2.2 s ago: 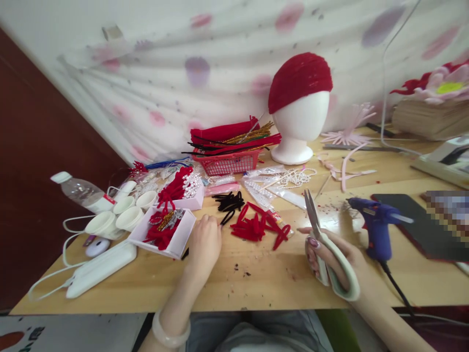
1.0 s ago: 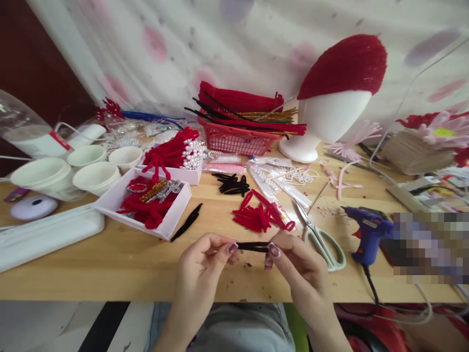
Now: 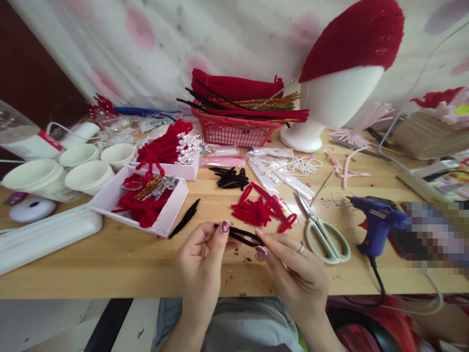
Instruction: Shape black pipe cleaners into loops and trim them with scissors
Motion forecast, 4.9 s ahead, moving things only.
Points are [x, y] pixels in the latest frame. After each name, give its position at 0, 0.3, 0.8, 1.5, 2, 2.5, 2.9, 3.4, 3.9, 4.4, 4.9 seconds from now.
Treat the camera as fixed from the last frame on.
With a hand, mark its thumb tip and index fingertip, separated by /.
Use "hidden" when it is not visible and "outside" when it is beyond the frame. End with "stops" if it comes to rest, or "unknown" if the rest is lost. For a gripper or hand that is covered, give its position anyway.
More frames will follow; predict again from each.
scissors with pale green handles: [320, 228] [320, 228] [320, 228] [320, 228] [320, 228] [320, 228] [320, 228] [320, 228] [317, 227] [348, 233] [294, 268]
black pipe cleaner loop: [243, 236] [244, 241] [247, 245] [260, 240] [247, 238] [243, 241] [251, 230] [244, 233] [248, 234] [238, 239] [247, 207]
left hand: [227, 222]/[227, 229] [233, 224]/[230, 235] [236, 226]/[233, 238] [242, 234]/[238, 248] [231, 229]/[223, 245] [228, 230]/[222, 247] [229, 223]/[226, 239] [234, 226]/[230, 237] [240, 222]/[233, 225] [242, 221]/[240, 225] [239, 188]/[241, 194]
right hand: [264, 248]/[256, 233] [270, 256]/[257, 244] [271, 263]/[264, 253] [262, 242]/[258, 246] [274, 233]/[268, 241] [265, 244]/[258, 239] [281, 232]/[271, 238] [265, 238]/[261, 248] [322, 242]/[327, 236] [344, 251]/[328, 237] [293, 304]/[278, 254]

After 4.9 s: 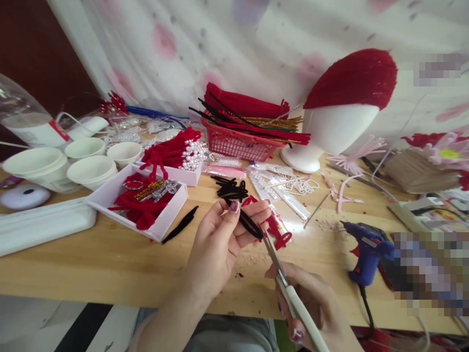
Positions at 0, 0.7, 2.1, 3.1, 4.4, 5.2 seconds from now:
scissors with pale green handles: [287, 289] [297, 291] [298, 291] [298, 299] [294, 297] [294, 298]
black pipe cleaner loop: [247, 221] [257, 220] [259, 223] [259, 227] [257, 226] [259, 230]
left hand: [241, 202]/[242, 208] [251, 201]/[251, 208] [254, 203]/[251, 214] [258, 204]/[257, 212] stops
right hand: [283, 328]/[271, 273] [283, 304]/[281, 272] [286, 308]/[281, 272] [292, 323]/[283, 285] [287, 315]/[280, 280] [286, 318]/[281, 281]

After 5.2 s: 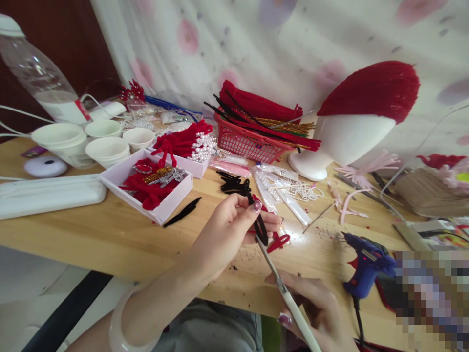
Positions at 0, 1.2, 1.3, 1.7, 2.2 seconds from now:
right hand: [275, 313]/[274, 279] [279, 319]/[268, 287] [278, 319]/[266, 288] [278, 313]/[269, 283] [279, 314]/[271, 282]

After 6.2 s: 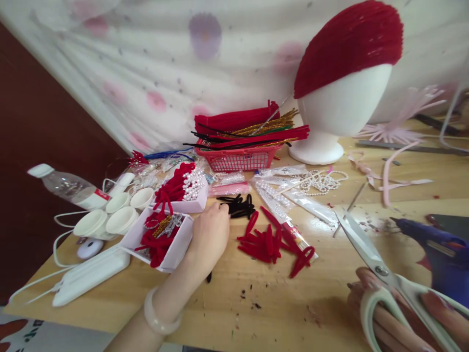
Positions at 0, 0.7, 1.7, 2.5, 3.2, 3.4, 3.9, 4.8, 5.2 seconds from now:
scissors with pale green handles: [388, 281] [346, 286] [372, 331] [330, 338] [337, 348] [339, 350] outside outside outside
black pipe cleaner loop: hidden [279, 268] [290, 302] [244, 259] [241, 266] [243, 269] [242, 273] stops
left hand: [225, 215]/[229, 216] [250, 264]/[267, 263] [267, 279]/[267, 302] [235, 240]/[242, 245] [236, 246]/[241, 253] [240, 249]/[246, 256] [241, 251]/[248, 257] [242, 253]/[250, 261] [243, 253]/[250, 262]
right hand: [426, 276]/[355, 290] [312, 288]/[311, 263] [313, 320]/[329, 300] outside/[297, 314] outside/[303, 319] outside/[308, 329] outside/[311, 350] outside outside

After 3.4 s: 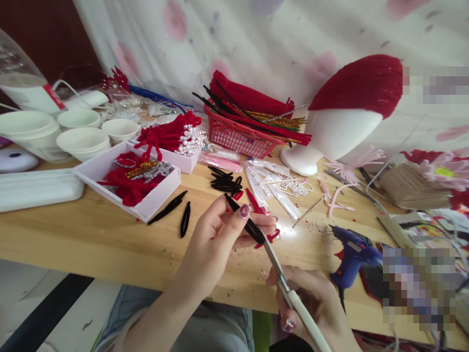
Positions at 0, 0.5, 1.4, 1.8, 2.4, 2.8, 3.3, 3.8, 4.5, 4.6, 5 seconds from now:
left hand: [253, 204]/[250, 213] [255, 205]/[254, 214] [256, 208]/[254, 218] [256, 208]/[254, 218] [264, 206]/[263, 214] stops
right hand: [285, 321]/[265, 282] [289, 334]/[267, 294] [294, 339]/[272, 301] [293, 334]/[272, 301] [297, 347]/[272, 290] [296, 331]/[274, 293] [296, 329]/[274, 299] [295, 331]/[273, 299] [292, 331]/[268, 289] [295, 336]/[267, 292] [284, 319]/[269, 294]

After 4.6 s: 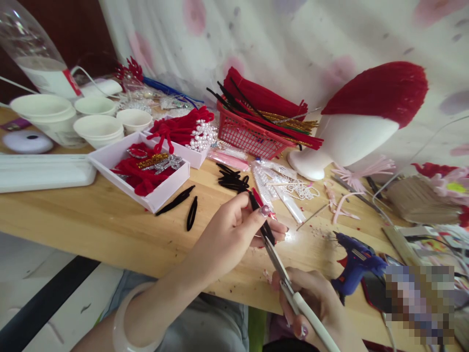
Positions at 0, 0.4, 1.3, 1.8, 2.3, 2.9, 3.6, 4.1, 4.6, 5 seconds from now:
scissors with pale green handles: [293, 295] [292, 293] [291, 292] [290, 293] [292, 296] [292, 297] [290, 298] [300, 284] [298, 283] [296, 283]
left hand: [274, 205]/[271, 215] [274, 205]/[270, 214] [271, 205]/[268, 214] [265, 198]/[262, 208] [270, 208]/[269, 216] [268, 206]/[267, 216] [269, 202]/[269, 213] [264, 197]/[263, 200] [268, 200]/[265, 206] [266, 200]/[264, 207]
right hand: [299, 336]/[270, 292] [289, 319]/[271, 294] [285, 322]/[270, 295] [285, 324]/[270, 288] [286, 323]/[273, 293] [283, 330]/[275, 307] [279, 325]/[274, 300] [300, 312]/[276, 284] [298, 312]/[276, 286] [290, 305]/[284, 296]

